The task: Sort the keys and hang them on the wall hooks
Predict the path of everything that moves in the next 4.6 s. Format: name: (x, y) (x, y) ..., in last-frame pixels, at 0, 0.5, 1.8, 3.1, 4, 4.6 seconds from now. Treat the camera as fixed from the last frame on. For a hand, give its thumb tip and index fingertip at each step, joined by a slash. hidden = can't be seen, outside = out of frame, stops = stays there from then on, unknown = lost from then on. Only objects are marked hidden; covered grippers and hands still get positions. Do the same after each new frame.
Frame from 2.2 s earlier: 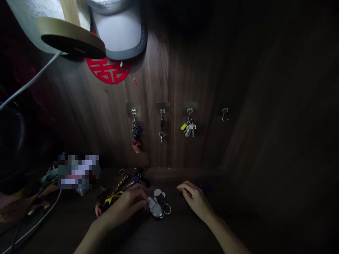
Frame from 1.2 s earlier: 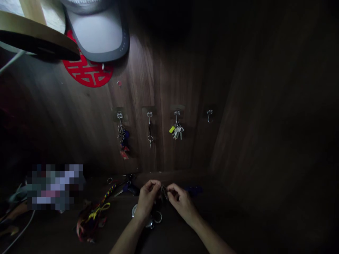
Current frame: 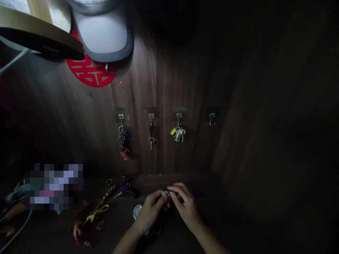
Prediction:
small bunch of silver keys: (167, 194) (177, 186) (180, 133) stops
blue key with black fob: (129, 191) (129, 191) (129, 191) (129, 191) (134, 191) (137, 190)
left hand: (169, 195)/(170, 203) (167, 193)/(168, 193) (170, 197)/(170, 199) (171, 200)/(172, 200) (139, 178)/(139, 176) (130, 189)/(132, 184)
right hand: (173, 193)/(167, 189) (180, 185)/(178, 186) (182, 124)/(184, 128) (197, 177)/(198, 181) (188, 190)/(185, 192) (182, 196)/(178, 198)

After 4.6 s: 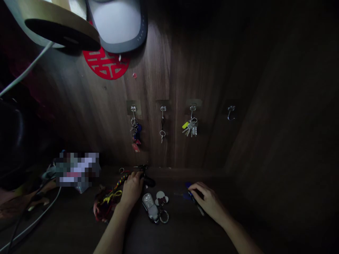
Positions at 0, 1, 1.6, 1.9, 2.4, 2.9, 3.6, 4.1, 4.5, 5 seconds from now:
black keys on a clip: (142, 169) (154, 174) (166, 181) (169, 182) (174, 185) (180, 188) (204, 178) (229, 160) (236, 138) (229, 132)
blue key with black fob: (148, 181) (172, 193) stops
left hand: (142, 178)/(143, 174) (151, 183)/(156, 182) (165, 183)/(170, 178) (163, 184)/(166, 181) (162, 177)/(161, 181) (178, 182)/(175, 188) (164, 174)/(163, 171) (161, 176)/(161, 175) (163, 182)/(166, 184) (163, 182)/(166, 184)
right hand: (192, 190)/(189, 192) (192, 190)/(189, 192) (193, 188)/(189, 191) (193, 187)/(189, 189) (193, 186)/(189, 189) (184, 189)/(182, 190) (208, 173)/(205, 176) (232, 147)/(230, 149) (240, 125)/(238, 127) (232, 121)/(232, 123)

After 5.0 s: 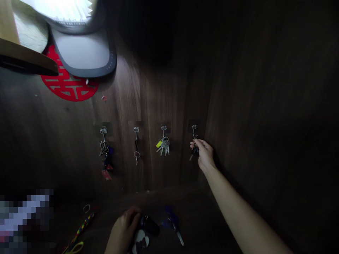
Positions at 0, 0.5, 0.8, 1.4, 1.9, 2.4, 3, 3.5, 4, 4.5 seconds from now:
blue key with black fob: (149, 224) (149, 224) (149, 224) (149, 224) (147, 226) (149, 220) (148, 215) (148, 213) (146, 213) (149, 216)
left hand: (138, 213)/(142, 215) (138, 214)/(142, 215) (138, 214)/(142, 216) (136, 213)/(140, 213) (127, 205)/(129, 201) (135, 216)/(142, 212) (144, 224)/(148, 209) (141, 212)/(150, 213) (139, 209)/(148, 216) (144, 211)/(151, 217)
right hand: (195, 139)/(195, 140) (197, 149)/(196, 148) (197, 162)/(194, 161) (171, 193)/(168, 193) (148, 234)/(139, 217) (155, 223)/(148, 216) (155, 211)/(152, 205) (157, 208)/(151, 208) (155, 215)/(152, 206) (156, 216)/(150, 212)

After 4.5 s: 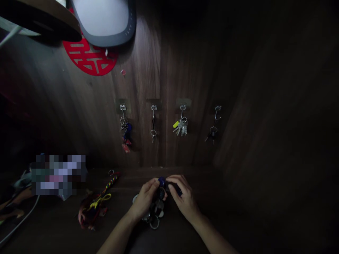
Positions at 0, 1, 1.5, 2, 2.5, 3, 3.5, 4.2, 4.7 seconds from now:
blue key with black fob: (164, 185) (167, 184) (182, 182) (210, 149) (216, 128) (213, 129) stops
left hand: (161, 180)/(167, 186) (162, 182)/(161, 191) (154, 178)/(154, 190) (148, 178)/(150, 183) stops
right hand: (171, 186)/(166, 182) (176, 181)/(174, 184) (187, 171)/(186, 174) (219, 141)/(217, 143) (229, 116)/(226, 119) (220, 118)/(219, 121) (224, 142)/(221, 138) (190, 182)/(185, 181) (183, 197)/(178, 194)

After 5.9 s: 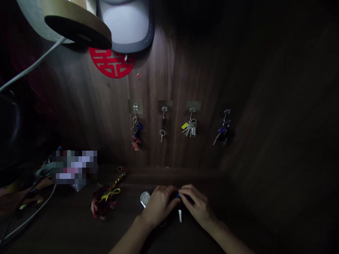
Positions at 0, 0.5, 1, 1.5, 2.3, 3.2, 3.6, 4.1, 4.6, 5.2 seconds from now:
silver fob keychain with mouse-shaped charm: (146, 200) (146, 200) (157, 211) (165, 200) (162, 192) (175, 195) (170, 196) (183, 191) (226, 157) (230, 135)
bunch of blue-headed keys: (180, 198) (179, 190) (182, 189) stops
left hand: (179, 200)/(179, 194) (172, 188)/(176, 187) (153, 186)/(156, 187) (161, 204)/(164, 197) (162, 194)/(163, 188) (174, 190)/(172, 191) (171, 182)/(169, 189) (159, 175)/(157, 183) (164, 180)/(162, 187) (165, 179)/(163, 187)
right hand: (182, 194)/(177, 195) (181, 185)/(177, 184) (184, 181)/(181, 181) (183, 181)/(180, 180) (167, 201)/(165, 202) (177, 182)/(176, 187) (175, 185)/(174, 189) (186, 179)/(185, 184) (231, 145)/(228, 148) (236, 119)/(236, 124)

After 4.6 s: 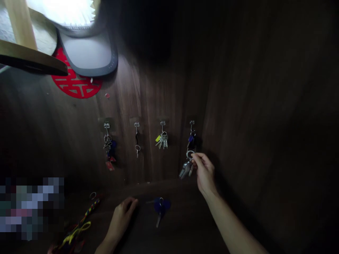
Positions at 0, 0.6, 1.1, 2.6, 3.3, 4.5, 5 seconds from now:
silver fob keychain with mouse-shaped charm: (187, 167) (192, 145) (192, 146) (190, 148) stops
bunch of blue-headed keys: (161, 207) (161, 207) (161, 207) (158, 207) (155, 211) (146, 207) (124, 196)
left hand: (138, 200)/(138, 208) (140, 199)/(139, 208) (139, 200)/(138, 209) (137, 205)/(139, 210) (139, 208)/(142, 209) (141, 204)/(144, 208) (121, 188)/(126, 187)
right hand: (193, 154)/(193, 156) (196, 130)/(197, 134) (198, 138)/(197, 136) (162, 199)/(159, 199) (158, 205)/(157, 209) (149, 207)/(149, 211) (152, 202)/(151, 207)

